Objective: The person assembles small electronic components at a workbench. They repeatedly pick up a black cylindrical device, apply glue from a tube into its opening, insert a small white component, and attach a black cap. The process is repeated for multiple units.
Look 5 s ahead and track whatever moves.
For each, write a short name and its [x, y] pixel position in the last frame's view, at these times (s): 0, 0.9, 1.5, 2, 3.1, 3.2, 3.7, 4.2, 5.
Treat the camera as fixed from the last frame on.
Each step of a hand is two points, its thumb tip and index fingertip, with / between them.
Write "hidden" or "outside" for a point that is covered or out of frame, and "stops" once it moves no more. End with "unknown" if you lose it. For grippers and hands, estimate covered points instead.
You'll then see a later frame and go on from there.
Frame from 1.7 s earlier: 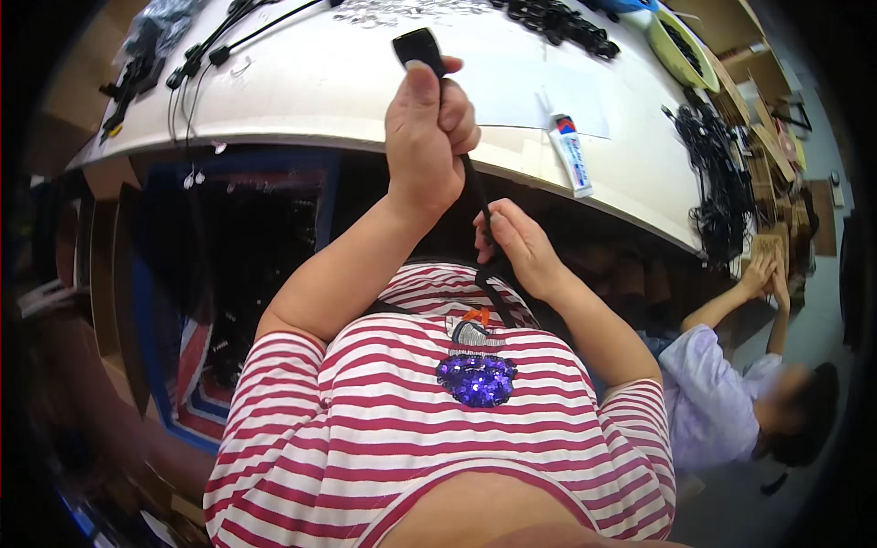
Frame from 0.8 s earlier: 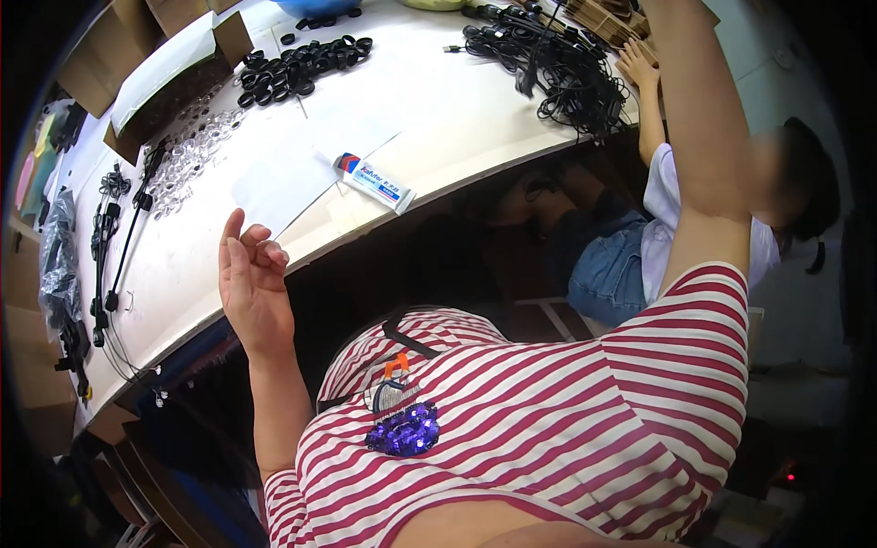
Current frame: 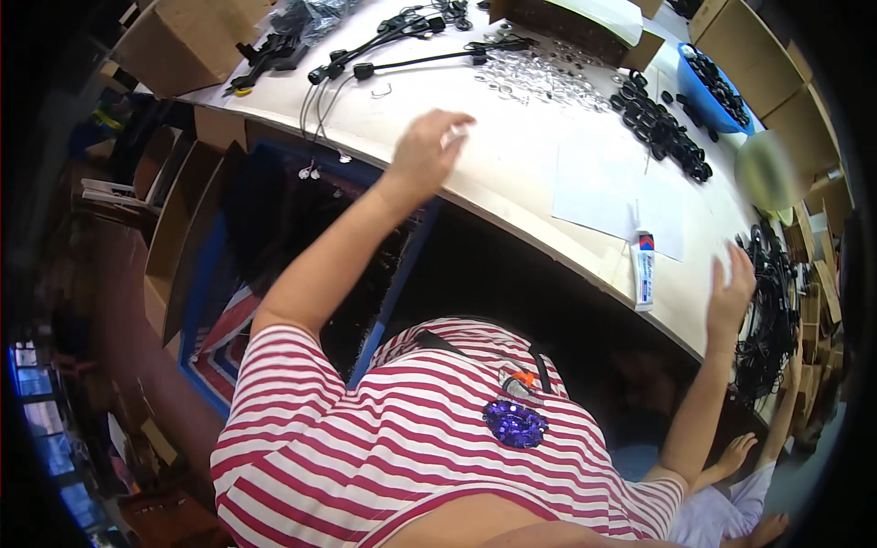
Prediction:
black gooseneck lamp with cable: [418, 60] outside [467, 196] [486, 269] [514, 262] [512, 261] [432, 243] [449, 278] [515, 332]
left hand: [463, 138]/[468, 122] [408, 11]/[405, 10] [417, 175]/[422, 160] [465, 263]/[463, 248] [463, 208]/[509, 182] [475, 228]/[512, 190] [363, 192]/[412, 140] [454, 242]/[474, 198] [506, 281]/[493, 294]
right hand: [718, 260]/[729, 241] [544, 197]/[547, 178] [513, 272]/[537, 216] [514, 315]/[538, 264] [522, 312]/[528, 295] [516, 308]/[530, 282] [518, 310]/[523, 308] [545, 299]/[546, 283] [514, 328]/[517, 321]

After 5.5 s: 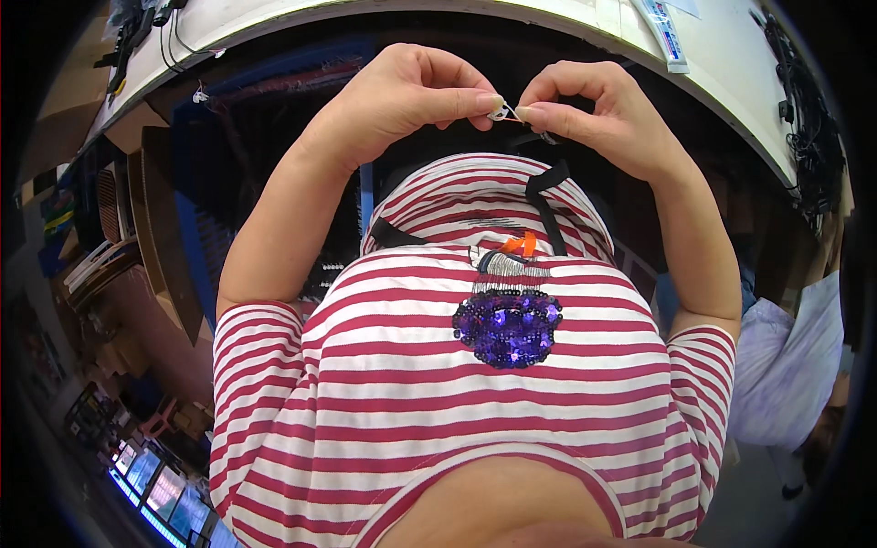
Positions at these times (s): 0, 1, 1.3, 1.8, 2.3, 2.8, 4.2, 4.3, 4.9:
black gooseneck lamp with cable: [537, 132] [543, 106] [548, 110] [544, 109] [534, 111] [537, 110] [527, 26] [529, 30] [540, 39]
white and blue glue tube: [665, 30] [665, 30] [665, 30] [665, 30] [665, 30] [665, 30] [603, 71] [598, 70] [600, 90]
left hand: [497, 104]/[494, 105] [502, 57]/[512, 69] [517, 88]/[510, 90] [510, 67]/[515, 80] [507, 63]/[509, 74] [503, 56]/[511, 72] [587, 48]/[578, 30] [587, 51]/[578, 34] [597, 69]/[584, 59]
right hand: [529, 119]/[530, 120] [540, 85]/[528, 69] [538, 94]/[527, 84] [540, 86]/[543, 69] [529, 86]/[528, 75] [526, 77]/[525, 62] [601, 33]/[603, 44] [596, 38]/[603, 49] [584, 57]/[606, 72]

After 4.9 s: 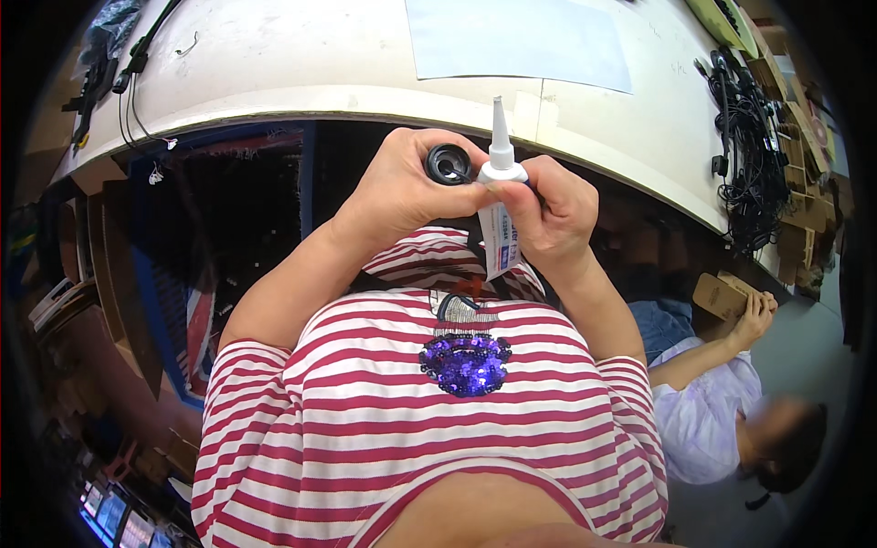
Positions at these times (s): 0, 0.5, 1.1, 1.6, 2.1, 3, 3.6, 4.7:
black gooseneck lamp with cable: [448, 164] [453, 171] [454, 153] [449, 169] [442, 166] [442, 139] [433, 105] [442, 125]
white and blue glue tube: [500, 214] [501, 222] [601, 247] [572, 255] [526, 286] [574, 265] [563, 122] [563, 122]
left hand: [498, 195]/[491, 178] [501, 205]/[490, 190] [499, 192]/[504, 159] [459, 189]/[499, 179] [461, 192]/[489, 176] [464, 166]/[480, 143] [455, 147]/[460, 71] [464, 183]/[476, 81]
right hand: [487, 184]/[510, 190] [492, 193]/[515, 201] [596, 176]/[566, 212] [547, 176]/[534, 229] [502, 222]/[493, 239] [562, 179]/[537, 211] [534, 140]/[541, 147] [423, 201]/[428, 196]

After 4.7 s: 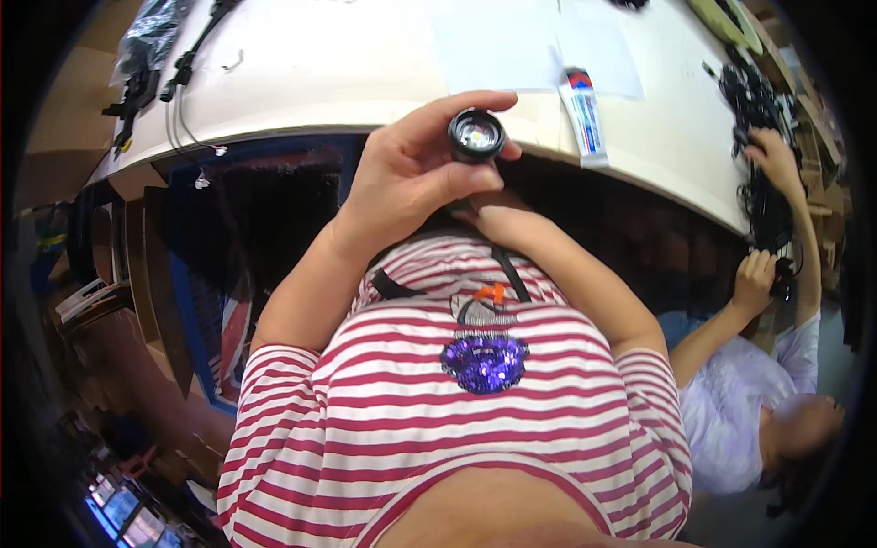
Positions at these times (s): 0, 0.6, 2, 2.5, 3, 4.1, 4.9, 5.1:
black gooseneck lamp with cable: [476, 137] [334, 79] [437, 97] [471, 107] [437, 102] [452, 137] [502, 177] [504, 171]
small clear lens: hidden outside [451, 78] [475, 92] [441, 93] [467, 120] hidden hidden
black ring cap: hidden hidden hidden hidden outside [468, 117] [547, 182] [556, 159]
left hand: [498, 178]/[503, 93] [357, 95]/[353, 50] [447, 111]/[465, 104] [476, 126]/[487, 119] [443, 117]/[462, 103] [463, 155]/[473, 144] [524, 205]/[531, 180] [525, 197]/[532, 174]
right hand: [459, 212]/[463, 208] outside [470, 82]/[454, 61] [492, 105]/[471, 79] outside [487, 134]/[456, 90] [556, 192]/[517, 153] [556, 190]/[548, 142]

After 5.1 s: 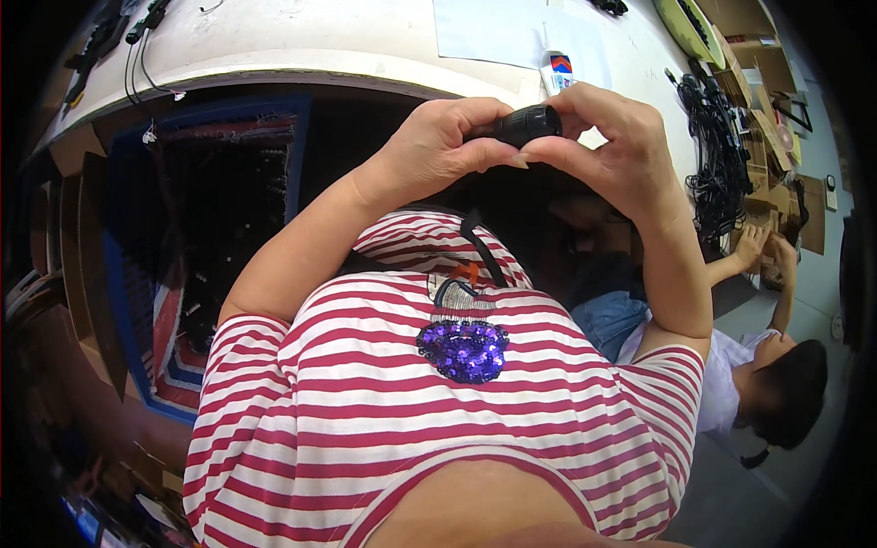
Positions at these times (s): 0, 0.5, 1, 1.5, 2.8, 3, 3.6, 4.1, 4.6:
black gooseneck lamp with cable: [493, 132] [487, 122] [494, 109] [453, 96] [818, 152] hidden hidden hidden hidden
black ring cap: [550, 123] [541, 110] [547, 99] outside hidden hidden hidden hidden hidden
left hand: [514, 157]/[518, 138] [519, 144]/[514, 125] [523, 137]/[519, 110] [387, 2]/[450, 5] [677, 422]/[730, 426] [677, 528]/outside [503, 101]/[556, 116] [166, 16]/[153, 15] unknown
right hand: [546, 152]/[545, 107] [532, 135]/[548, 100] [534, 123]/[555, 97] [473, 172]/[466, 164] unknown

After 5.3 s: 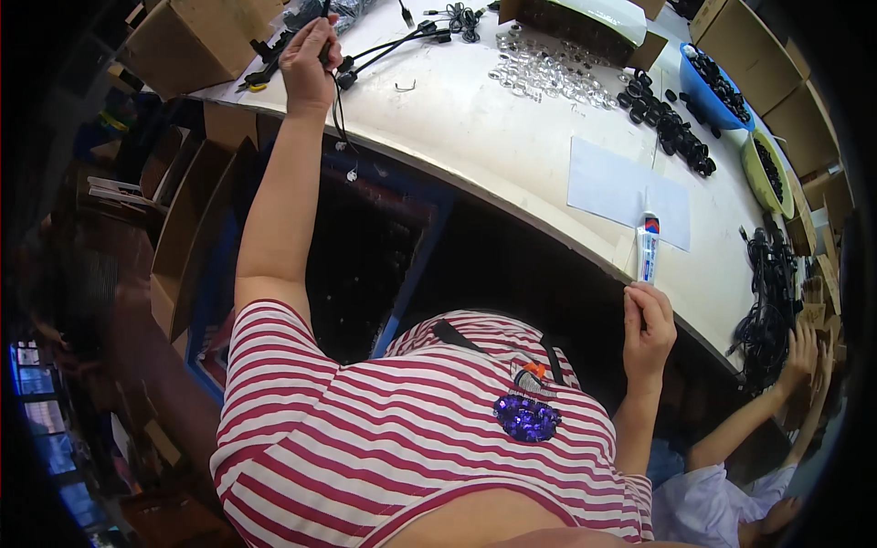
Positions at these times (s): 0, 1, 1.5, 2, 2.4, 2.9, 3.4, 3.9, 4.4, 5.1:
black gooseneck lamp with cable: [326, 11] [544, 276] [553, 307] [594, 309] [554, 275] [530, 275] [495, 233] [470, 246] [536, 273] [532, 283]
left hand: [325, 24]/[337, 19] [414, 81]/[418, 67] [505, 111]/[511, 110] [732, 155]/[738, 147] [556, 274]/[563, 244] [452, 193]/[504, 169] [412, 182]/[448, 145] [449, 210]/[486, 167] [545, 296]/[555, 270] [537, 305]/[547, 282]
right hand: [632, 299]/[635, 292] [570, 324]/[582, 323] [584, 350]/[593, 351] [606, 354]/[614, 356] [580, 335]/[580, 335] [554, 317]/[547, 336] [540, 309]/[538, 305] [545, 306]/[544, 287] [564, 257]/[562, 251] [560, 254]/[560, 248]

